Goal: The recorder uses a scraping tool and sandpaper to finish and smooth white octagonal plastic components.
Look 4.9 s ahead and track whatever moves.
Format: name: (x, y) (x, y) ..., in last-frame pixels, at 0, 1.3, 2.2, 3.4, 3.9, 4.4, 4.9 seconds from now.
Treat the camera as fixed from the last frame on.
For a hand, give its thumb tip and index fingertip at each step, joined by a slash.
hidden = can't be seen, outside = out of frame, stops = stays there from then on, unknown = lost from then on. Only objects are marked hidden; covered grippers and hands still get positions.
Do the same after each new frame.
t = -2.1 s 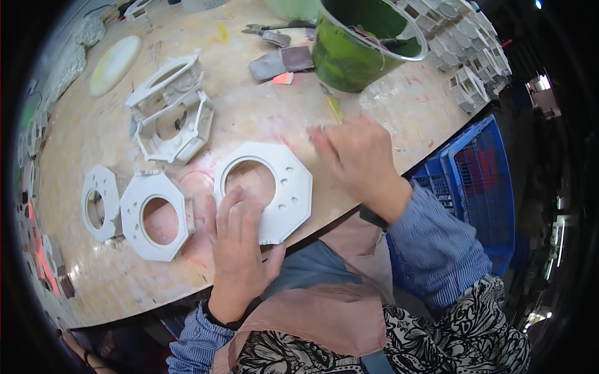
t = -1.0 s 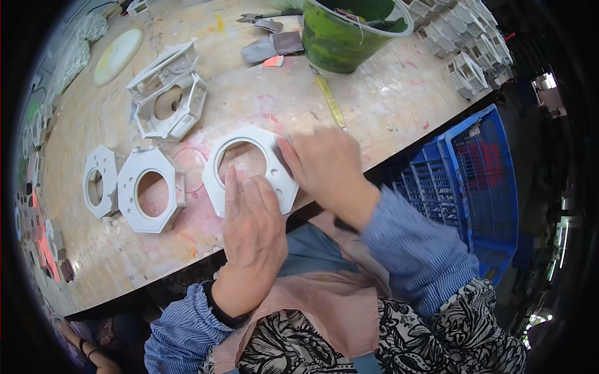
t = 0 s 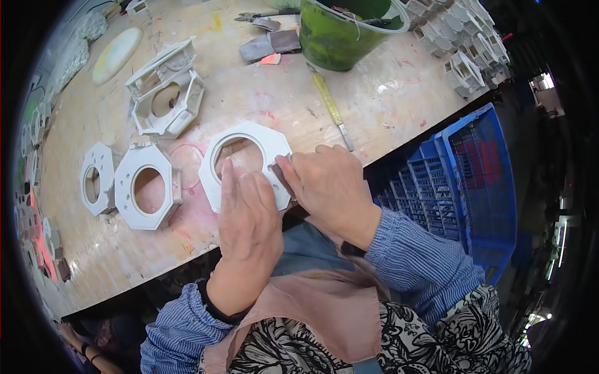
white octagonal plastic frame: (248, 170) (250, 172) (249, 170) (245, 170) (224, 166) (245, 157) (258, 167)
folded brown-grey sandpaper: (282, 176) (308, 134) (288, 125) (282, 127) (286, 136) (291, 146) (295, 156)
left hand: (262, 207)/(260, 176) (281, 202)/(256, 157) (282, 204)/(261, 157) (250, 206)/(262, 178) (233, 196)/(229, 154) (277, 179)/(260, 165) (300, 193)/(280, 179)
right hand: (276, 162)/(298, 172) (304, 114)/(307, 138) (277, 114)/(288, 134) (279, 123)/(299, 138) (254, 113)/(262, 112) (270, 128)/(272, 129) (291, 142)/(311, 156)

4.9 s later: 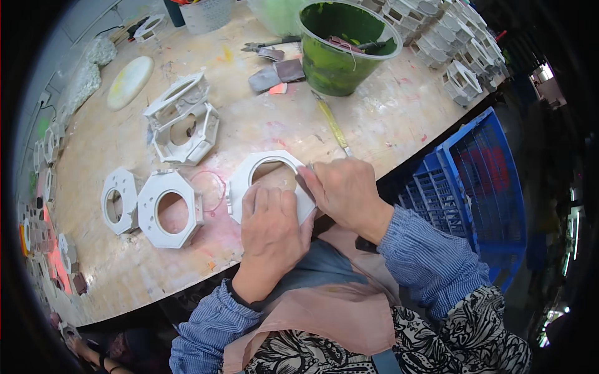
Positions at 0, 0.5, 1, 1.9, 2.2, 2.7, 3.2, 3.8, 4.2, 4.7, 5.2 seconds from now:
folded brown-grey sandpaper: (304, 180) (298, 166) (314, 167) (343, 169) (314, 161) (293, 170) (303, 173) (316, 177) (319, 170) (321, 178) (342, 190)
left hand: (310, 213)/(292, 202) (309, 216)/(293, 203) (303, 225)/(293, 206) (290, 225)/(293, 220) (319, 234)/(301, 204) (311, 217)/(301, 217) (313, 214)/(305, 215) (308, 216)/(302, 217) stops
right hand: (300, 168)/(319, 179) (293, 152)/(314, 162) (306, 128)/(325, 137) (334, 158)/(347, 174) (306, 149)/(304, 168) (288, 160)/(309, 173) (286, 126)/(305, 136) (305, 166)/(318, 184) (306, 158)/(318, 174) (306, 164)/(319, 181) (329, 182)/(338, 198)

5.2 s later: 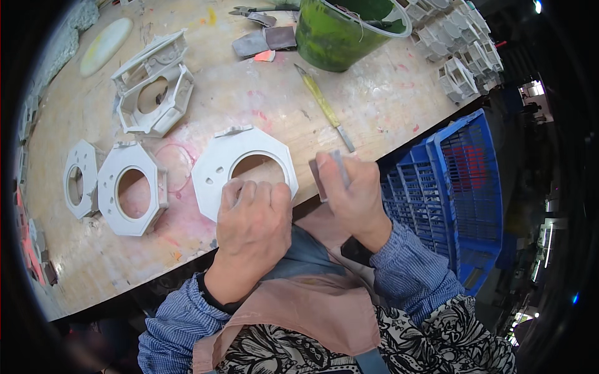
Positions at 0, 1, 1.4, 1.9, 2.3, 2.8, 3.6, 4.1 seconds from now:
folded brown-grey sandpaper: (328, 174) (295, 135) (303, 162) (305, 157) (309, 159) (302, 140) (307, 163) (297, 145)
right hand: (314, 164)/(321, 182) (286, 129)/(298, 147) (301, 145)/(303, 166) (291, 154)/(304, 167) (299, 151)/(299, 168) (297, 145)/(303, 162) (298, 153)/(300, 174) (286, 146)/(294, 162)

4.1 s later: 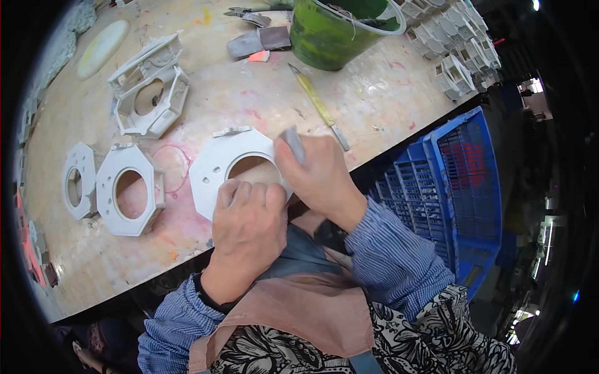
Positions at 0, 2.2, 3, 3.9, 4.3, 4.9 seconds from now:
folded brown-grey sandpaper: (291, 146) (275, 158) hidden (334, 149) (337, 160) (275, 107)
left hand: (281, 206)/(278, 202) (281, 203)/(279, 201) (281, 204)/(277, 203) (275, 210)/(267, 210) (261, 222)/(268, 167) (260, 220)/(273, 165)
right hand: (280, 146)/(289, 163) (276, 158)/(295, 160) (323, 173)/(334, 174) (327, 136)/(332, 163) (334, 152)/(325, 171) (307, 123)/(327, 104)

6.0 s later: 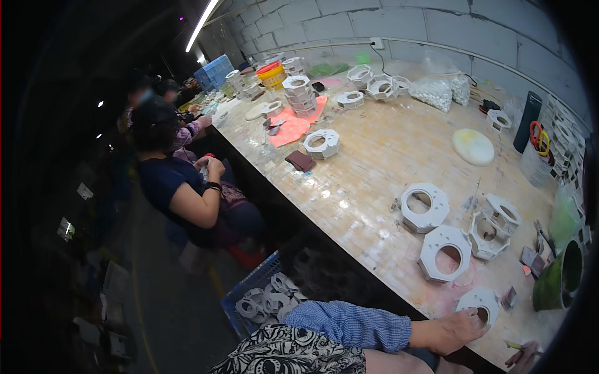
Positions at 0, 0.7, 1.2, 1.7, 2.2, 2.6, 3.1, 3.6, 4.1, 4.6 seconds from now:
yellow-handled scraping knife: (519, 347) (505, 359) (493, 367) (491, 362) (488, 364) stops
left hand: (461, 344)/(487, 324) (464, 345)/(485, 330) (450, 331)/(480, 322) (453, 332)/(467, 326) (451, 331)/(463, 327) unknown
right hand: (532, 341)/(517, 352) (508, 348)/(493, 359) (502, 338)/(479, 352) (498, 335)/(476, 349) (493, 334)/(474, 350) (486, 334)/(476, 342) (489, 333)/(475, 344) (489, 333)/(473, 346) (496, 333)/(477, 346) (490, 336)/(471, 351)

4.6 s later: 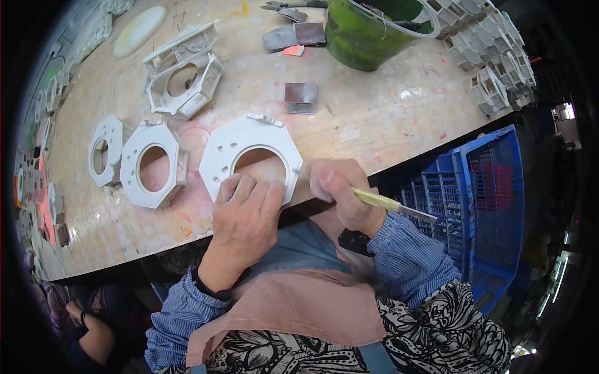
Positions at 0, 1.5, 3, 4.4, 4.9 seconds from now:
right hand: (326, 171)/(329, 200) (323, 169)/(330, 194) (326, 170)/(324, 196) (334, 158)/(330, 194) (326, 167)/(326, 199)

